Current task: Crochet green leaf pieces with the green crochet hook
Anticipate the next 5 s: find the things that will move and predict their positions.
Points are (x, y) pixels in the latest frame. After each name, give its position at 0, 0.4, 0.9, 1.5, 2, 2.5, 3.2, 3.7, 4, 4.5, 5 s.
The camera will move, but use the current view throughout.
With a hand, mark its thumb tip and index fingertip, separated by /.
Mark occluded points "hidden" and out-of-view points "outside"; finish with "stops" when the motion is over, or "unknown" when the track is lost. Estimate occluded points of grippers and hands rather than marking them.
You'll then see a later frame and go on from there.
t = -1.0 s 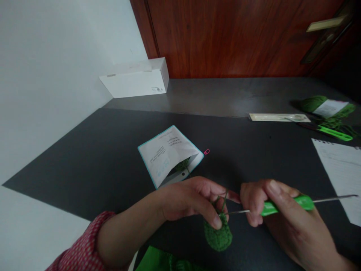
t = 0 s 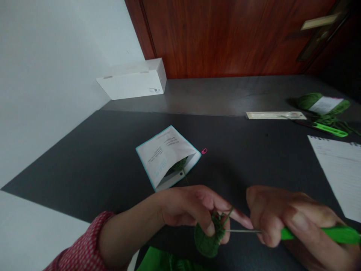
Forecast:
green-handled crochet hook: (307, 234) (285, 205) (274, 190) (284, 199) (269, 190) (282, 249) (307, 226) (287, 207) (270, 191) (268, 208) (256, 219)
green crocheted leaf piece: (209, 238) (211, 229) (218, 211) (218, 210) (223, 214) (216, 243) (214, 247) (217, 225) (221, 192) (209, 184) (223, 213)
left hand: (219, 248)/(254, 236) (219, 236)/(248, 220) (227, 206)/(237, 179) (229, 204)/(234, 177) (230, 213)/(232, 177) (221, 255)/(247, 211) (222, 265)/(260, 241) (230, 232)/(247, 201) (234, 197)/(223, 161) (228, 187)/(210, 153) (231, 213)/(233, 174)
right hand: (295, 220)/(272, 258) (267, 180)/(264, 225) (261, 168)/(257, 198) (268, 173)/(257, 202) (257, 169)/(250, 195) outside (298, 213)/(278, 263) (273, 183)/(261, 223) (261, 170)/(247, 194) (250, 193)/(238, 206) (275, 264)/(257, 233)

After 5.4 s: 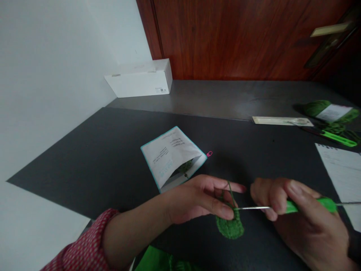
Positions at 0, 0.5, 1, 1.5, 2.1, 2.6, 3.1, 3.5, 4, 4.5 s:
green-handled crochet hook: (303, 206) (273, 197) (268, 193) (268, 198) (270, 197) (288, 207) (281, 218) (274, 227) (283, 219) (279, 221)
green crocheted leaf piece: (230, 224) (228, 194) (227, 192) (230, 195) (230, 199) (229, 196) (227, 193) (228, 195) (227, 188) (225, 186)
left hand: (236, 223)/(248, 193) (241, 200)/(229, 165) (240, 201)/(221, 159) (241, 208)/(216, 151) (234, 198)/(213, 153) (233, 198)/(212, 151) (231, 193)/(213, 151) (232, 193)/(214, 153) (229, 192)/(211, 149) (227, 190)/(209, 148)
right hand: (292, 185)/(283, 217) (264, 179)/(248, 196) (251, 183)/(248, 191) (240, 198)/(255, 200) (261, 188)/(257, 196) (291, 194)/(274, 207) unknown

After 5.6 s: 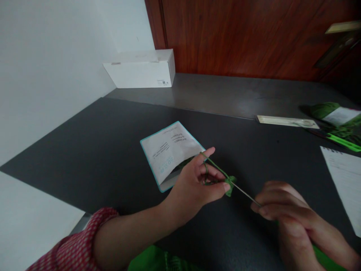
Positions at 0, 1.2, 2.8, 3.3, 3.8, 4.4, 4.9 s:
green-handled crochet hook: (293, 233) (264, 227) (330, 243) (304, 253) (311, 214) (284, 196) (278, 198)
green crocheted leaf piece: (230, 185) (234, 207) (230, 222) (230, 201) (233, 210) (232, 190) (234, 193)
left hand: (234, 188)/(214, 150) (238, 213)/(220, 155) (232, 217)/(252, 188) (235, 203)/(224, 152) (235, 210)/(233, 159) (241, 198)/(226, 142) (243, 196)/(204, 137)
right hand: (284, 226)/(264, 223) outside/(252, 243) (312, 216)/(283, 235) (287, 237)/(270, 237) (292, 186)/(278, 210) (273, 175)/(264, 192) (267, 176)/(258, 191)

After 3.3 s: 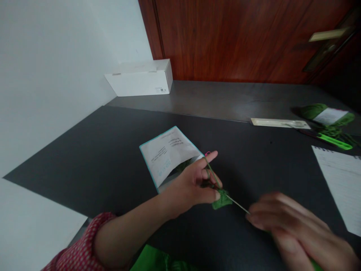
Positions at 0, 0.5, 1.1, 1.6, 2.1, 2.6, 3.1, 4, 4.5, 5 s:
green-handled crochet hook: (279, 239) (287, 206) (267, 192) (262, 194) (263, 203) (266, 201) (289, 213) (291, 201) (281, 196) (286, 219)
green crocheted leaf piece: (222, 199) (223, 207) (223, 188) (225, 191) (225, 191) (240, 218) (267, 245) (281, 238) (248, 205) (231, 189)
left hand: (225, 200)/(217, 154) (223, 206)/(225, 160) (231, 196)/(217, 145) (232, 194)/(198, 141) (234, 196)/(203, 146) (207, 161)/(216, 156) (136, 185)/(151, 162) (164, 122)/(190, 157) (256, 199)/(248, 161) (243, 187)/(241, 169)
right hand: (267, 227)/(252, 228) (272, 182)/(261, 204) (257, 173)/(250, 190) (253, 175)/(246, 189) (234, 199)/(242, 197) (246, 208)/(259, 206) (274, 230)/(281, 223) (285, 222)/(291, 211) (253, 194)/(264, 190) (251, 201)/(243, 197)

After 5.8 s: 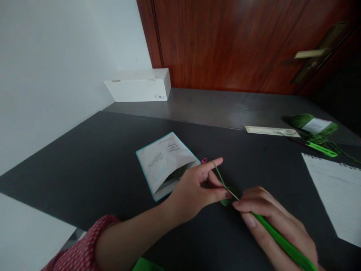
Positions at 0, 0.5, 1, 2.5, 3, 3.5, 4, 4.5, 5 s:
green-handled crochet hook: (278, 237) (258, 236) hidden (281, 200) (281, 197) (289, 204) (291, 222) (265, 232) (287, 203)
green crocheted leaf piece: (227, 196) (228, 211) (233, 222) (237, 209) (235, 204) (230, 203) (230, 197) (225, 190) (229, 194)
left hand: (238, 197)/(233, 174) (240, 214)/(237, 173) (242, 227)/(248, 188) (244, 212)/(229, 166) (243, 208)/(226, 164) (236, 200)/(226, 164) (236, 198)/(215, 153) (233, 194)/(205, 151) (236, 194)/(210, 152)
right hand: (248, 217)/(236, 214) (245, 235)/(233, 230) unknown

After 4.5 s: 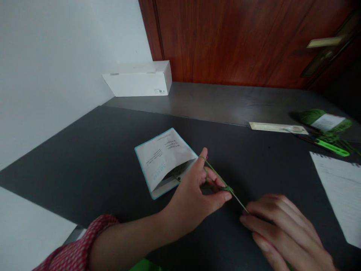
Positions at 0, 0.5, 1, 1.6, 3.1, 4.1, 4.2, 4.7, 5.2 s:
green-handled crochet hook: (271, 242) (299, 211) (302, 209) (300, 213) (286, 215) (312, 220) (313, 221) (312, 227) (318, 230)
green crocheted leaf piece: (227, 191) (231, 197) (231, 203) (231, 202) (240, 208) (271, 243) (274, 246) (267, 252) (275, 261)
left hand: (235, 197)/(206, 148) (239, 198)/(211, 150) (241, 200)/(215, 155) (242, 201)/(220, 152) (247, 220)/(217, 153) (195, 173)/(221, 151) (198, 176)/(221, 150) (250, 217)/(269, 183) (176, 146)/(206, 148)
right hand: (256, 239)/(237, 228) (286, 194)/(268, 209) (286, 188)/(271, 207) (283, 193)/(267, 211) (254, 216)/(262, 213) (290, 237)/(292, 230) (292, 241)/(293, 232) (284, 247)/(288, 240) (301, 264)/(299, 245)

